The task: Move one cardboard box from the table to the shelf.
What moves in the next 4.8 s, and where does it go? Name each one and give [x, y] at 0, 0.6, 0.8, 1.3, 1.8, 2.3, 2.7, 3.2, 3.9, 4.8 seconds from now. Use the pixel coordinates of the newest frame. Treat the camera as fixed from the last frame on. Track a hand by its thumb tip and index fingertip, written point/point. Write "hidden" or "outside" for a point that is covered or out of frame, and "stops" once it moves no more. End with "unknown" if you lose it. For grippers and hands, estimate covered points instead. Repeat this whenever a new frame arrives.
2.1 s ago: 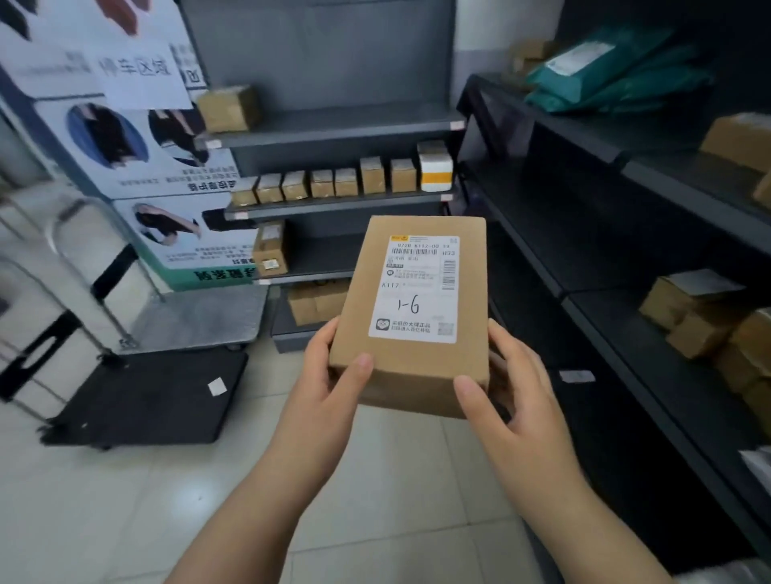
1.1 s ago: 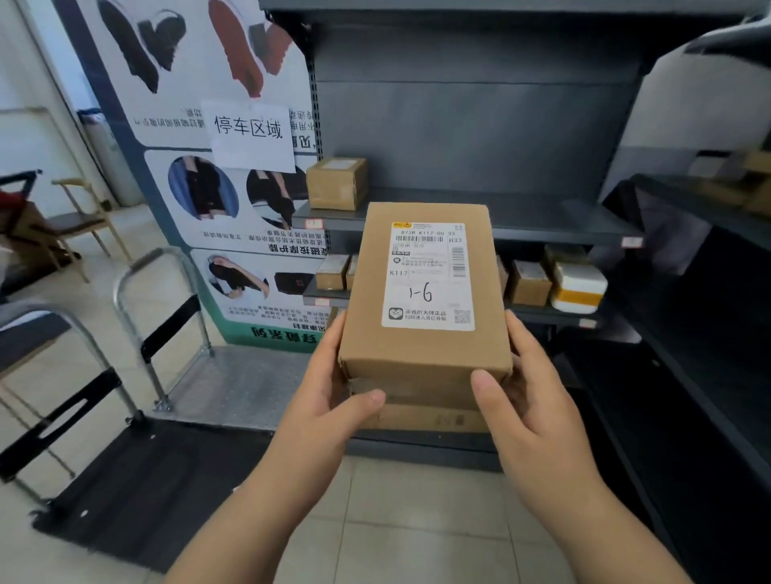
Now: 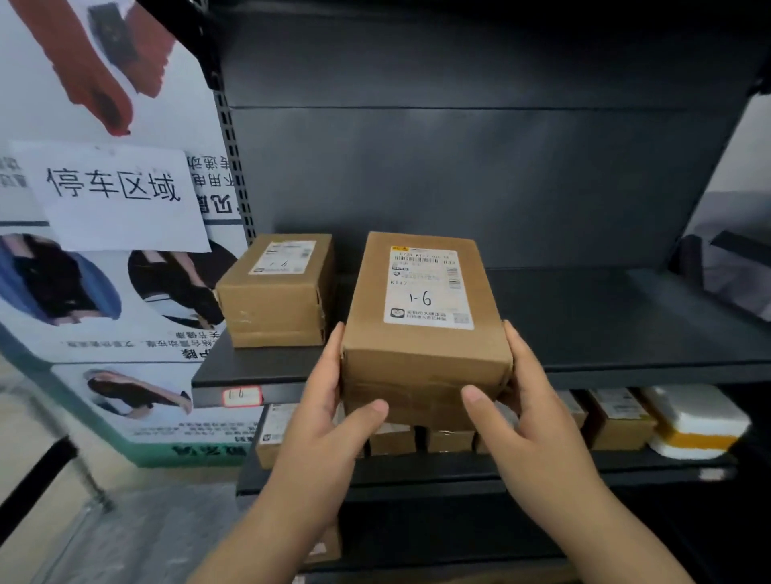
cardboard box with yellow-marked label: [424, 328] [406, 295] [411, 272] [405, 275] [395, 261] [383, 264] [383, 264] hidden hidden hidden
left hand: [391, 400]/[349, 317] [383, 325]/[341, 282] [395, 286]/[365, 225] [414, 327]/[406, 284] [402, 296]/[393, 262] [406, 293]/[401, 251] [450, 368]/[457, 315] outside unknown
right hand: [461, 387]/[492, 308] [448, 313]/[458, 280] [469, 291]/[480, 245] [416, 315]/[421, 274] [403, 287]/[408, 247] [408, 284]/[422, 242] [445, 382]/[487, 339] unknown

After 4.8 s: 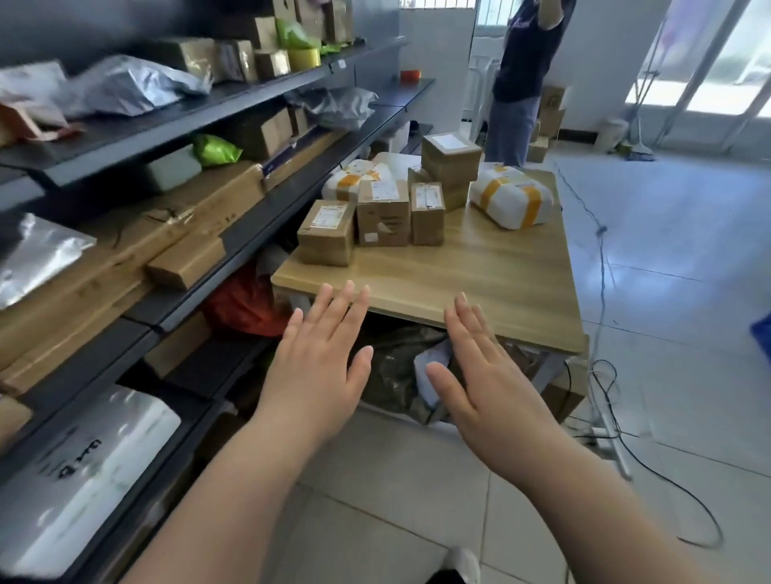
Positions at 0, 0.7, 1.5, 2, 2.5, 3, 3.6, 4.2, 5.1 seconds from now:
narrow cardboard box with blue-marked label: [426, 213] [426, 213] [426, 213] [433, 209] [448, 225] [467, 260] [468, 267] [469, 262] [352, 216]
left hand: [370, 338]/[360, 274] [475, 217]/[465, 188] [441, 197]/[435, 178] [437, 210]/[433, 199] [457, 227]/[451, 225] [482, 272]/[475, 266] [455, 254]/[436, 246] [473, 240]/[459, 239] [393, 194]/[339, 174]
right hand: [431, 365]/[450, 297] [500, 204]/[507, 178] [448, 195]/[459, 185] [435, 204]/[449, 199] [453, 221]/[464, 217] [492, 258]/[496, 250] [487, 250]/[493, 246] [469, 245]/[476, 242] [392, 195]/[379, 178]

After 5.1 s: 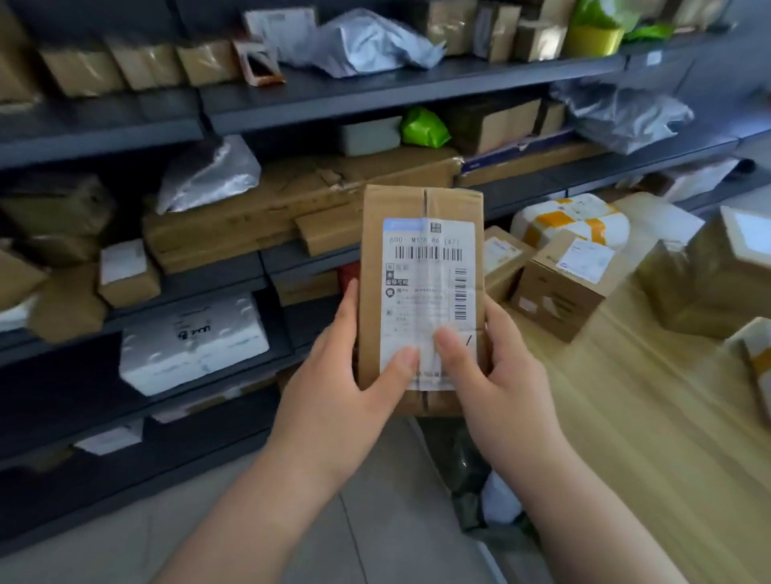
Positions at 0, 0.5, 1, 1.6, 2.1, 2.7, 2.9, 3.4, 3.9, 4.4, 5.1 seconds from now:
narrow cardboard box with blue-marked label: [422, 299] outside hidden hidden hidden hidden hidden hidden hidden hidden hidden
left hand: [421, 348]/[369, 263] outside unknown
right hand: [443, 333]/[455, 287] outside unknown

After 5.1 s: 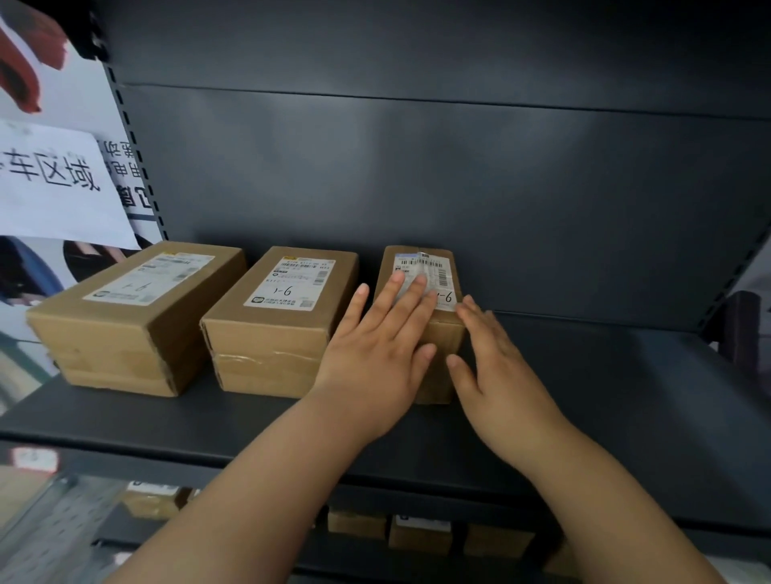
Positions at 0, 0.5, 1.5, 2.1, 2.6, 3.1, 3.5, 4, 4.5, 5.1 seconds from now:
left hand: [433, 343]/[429, 286] [355, 389]/[371, 325] unknown
right hand: [444, 353]/[454, 291] [340, 396]/[372, 318] unknown

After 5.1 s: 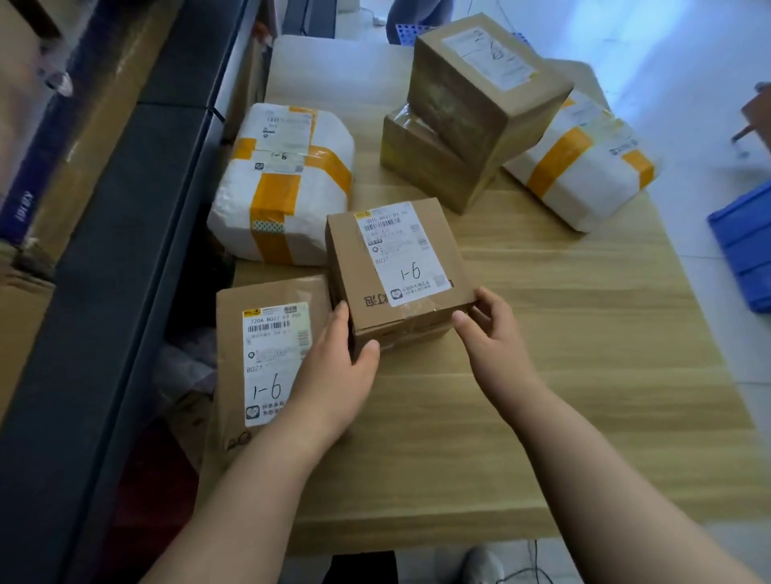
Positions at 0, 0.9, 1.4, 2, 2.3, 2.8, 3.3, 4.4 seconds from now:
square cardboard box with black print: [399, 275] [478, 282] outside hidden hidden hidden hidden hidden
left hand: [374, 334]/[345, 292] [477, 383]/[412, 315] unknown
right hand: [455, 314]/[471, 285] [634, 387]/[623, 298] unknown

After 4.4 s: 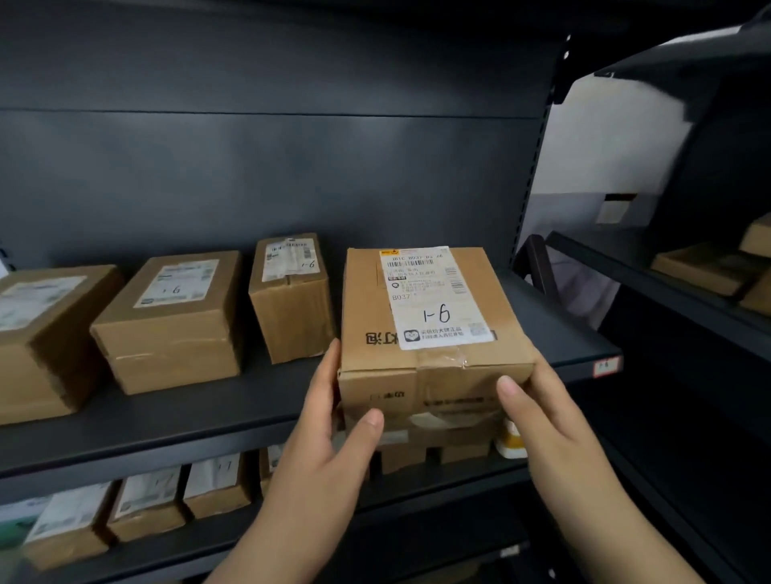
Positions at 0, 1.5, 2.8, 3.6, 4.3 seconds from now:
square cardboard box with black print: [431, 343] [417, 272] hidden hidden hidden
left hand: [379, 408]/[337, 330] [426, 305]/[415, 262] outside unknown
right hand: [507, 388]/[499, 324] [440, 304]/[430, 262] outside unknown

